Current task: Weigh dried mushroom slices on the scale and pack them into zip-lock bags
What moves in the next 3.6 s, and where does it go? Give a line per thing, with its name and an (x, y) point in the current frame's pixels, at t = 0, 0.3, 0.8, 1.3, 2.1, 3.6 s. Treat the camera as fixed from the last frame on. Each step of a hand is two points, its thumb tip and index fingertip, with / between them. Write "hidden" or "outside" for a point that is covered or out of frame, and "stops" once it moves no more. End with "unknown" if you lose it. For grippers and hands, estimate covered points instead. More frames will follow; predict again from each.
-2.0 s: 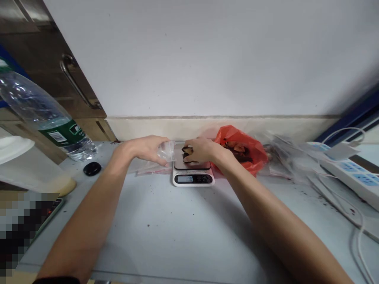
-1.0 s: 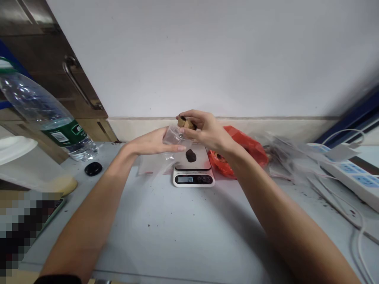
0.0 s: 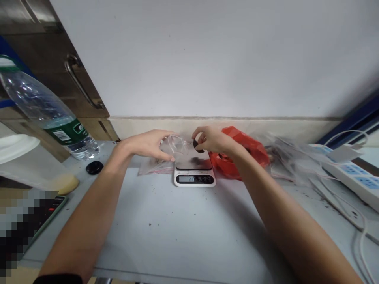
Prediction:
clear zip-lock bag: (169, 151) (172, 148) (189, 143) (188, 140) (191, 149) (218, 138)
handful of dried mushroom slices: (174, 157) (180, 158) (191, 159) (184, 154) (184, 162) (212, 150)
dark dried mushroom slice: (197, 146) (179, 136) hidden hidden hidden hidden
left hand: (176, 159)/(180, 137) (179, 153)/(182, 134) (179, 127)/(182, 122) (180, 121)/(175, 125) (192, 127)/(184, 138) (225, 124)/(222, 118)
right hand: (199, 150)/(193, 142) (192, 135)/(190, 127) (195, 125)/(206, 124) (203, 132)/(211, 126) (182, 133)/(200, 137) (220, 139)/(216, 144)

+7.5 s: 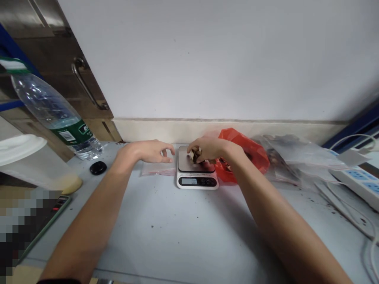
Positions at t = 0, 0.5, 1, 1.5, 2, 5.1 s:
left hand: (171, 160)/(173, 156) (172, 162)/(174, 158) (173, 162)/(175, 158) (182, 153)/(184, 151) (183, 153)/(184, 152) (171, 161)/(173, 158)
right hand: (200, 162)/(187, 156) (200, 155)/(190, 145) (227, 167)/(216, 162) (247, 164)/(242, 167) (210, 141)/(201, 141) unknown

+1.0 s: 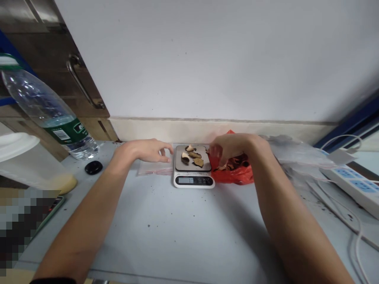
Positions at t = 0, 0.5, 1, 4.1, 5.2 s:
left hand: (170, 161)/(172, 157) (179, 152)/(180, 151) (180, 153)/(180, 151) (168, 161)/(170, 158) (159, 173)/(162, 163)
right hand: (223, 167)/(212, 161) (242, 163)/(238, 166) (206, 141)/(197, 140) unknown

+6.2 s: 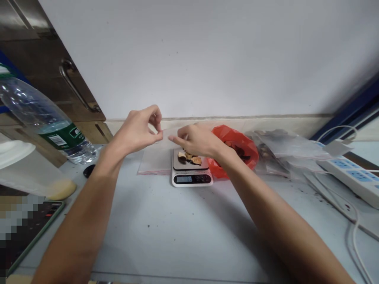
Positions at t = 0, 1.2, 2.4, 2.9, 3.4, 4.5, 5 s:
clear zip-lock bag: (163, 145) (166, 155) (162, 156) (161, 157) (158, 157) (150, 159) (153, 160)
left hand: (165, 134)/(162, 126) (175, 164)/(174, 141) (174, 162)/(174, 140) (173, 163)/(171, 141) (170, 165)/(170, 144) (161, 165)/(164, 145) (165, 169)/(167, 154)

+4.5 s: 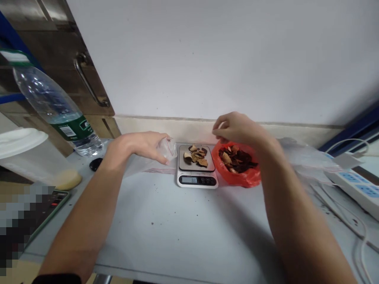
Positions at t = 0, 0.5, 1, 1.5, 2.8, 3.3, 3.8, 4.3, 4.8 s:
clear zip-lock bag: (158, 156) (161, 158) (161, 157) (162, 158) (161, 157) (164, 157) (169, 159) (168, 160) (167, 155)
left hand: (169, 163)/(171, 143) (173, 167)/(175, 153) (174, 168)/(177, 150) (174, 168)/(178, 152) (170, 168)/(172, 153) (174, 170)/(177, 156) (178, 172)/(180, 158) (183, 169)/(185, 152) (185, 160)/(186, 140)
right hand: (218, 138)/(213, 139) (229, 159)/(231, 159) (217, 143)/(211, 138) (201, 141)/(198, 141) (206, 166)/(189, 151) (209, 161)/(193, 158) (205, 152)/(195, 154) (197, 146)/(190, 147) (189, 138)/(184, 134)

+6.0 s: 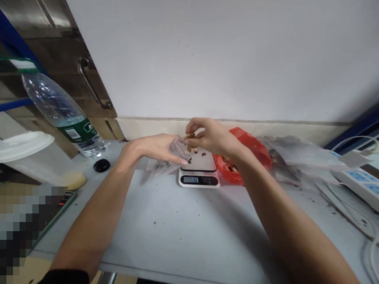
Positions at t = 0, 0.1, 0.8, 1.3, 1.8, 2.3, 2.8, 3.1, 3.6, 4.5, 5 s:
clear zip-lock bag: (168, 158) (168, 158) (167, 157) (164, 156) (167, 159) (174, 149) (192, 143) (199, 146) (203, 152) (205, 149) (221, 140)
handful of dried mushroom slices: (191, 144) (164, 164) (156, 166) (152, 164) (156, 167) (168, 166) (191, 156) (198, 160) (200, 165) (203, 161) (219, 152)
left hand: (190, 165)/(189, 152) (191, 162)/(190, 151) (180, 165)/(179, 144) (174, 162)/(176, 145) (180, 167)/(179, 152) (187, 145)/(191, 124) (192, 128)/(187, 133) (195, 128)/(192, 136) (201, 127)/(201, 137) (196, 128)/(191, 138) (219, 111)/(214, 118)
right hand: (185, 143)/(185, 138) (180, 142)/(180, 139) (206, 155)/(199, 151) (187, 153)/(186, 146) (196, 149)/(194, 150) (194, 141)/(194, 141) (205, 137)/(215, 130) (211, 139)/(210, 128) (192, 131)/(205, 138) (220, 136)/(238, 138) (254, 131)/(253, 135)

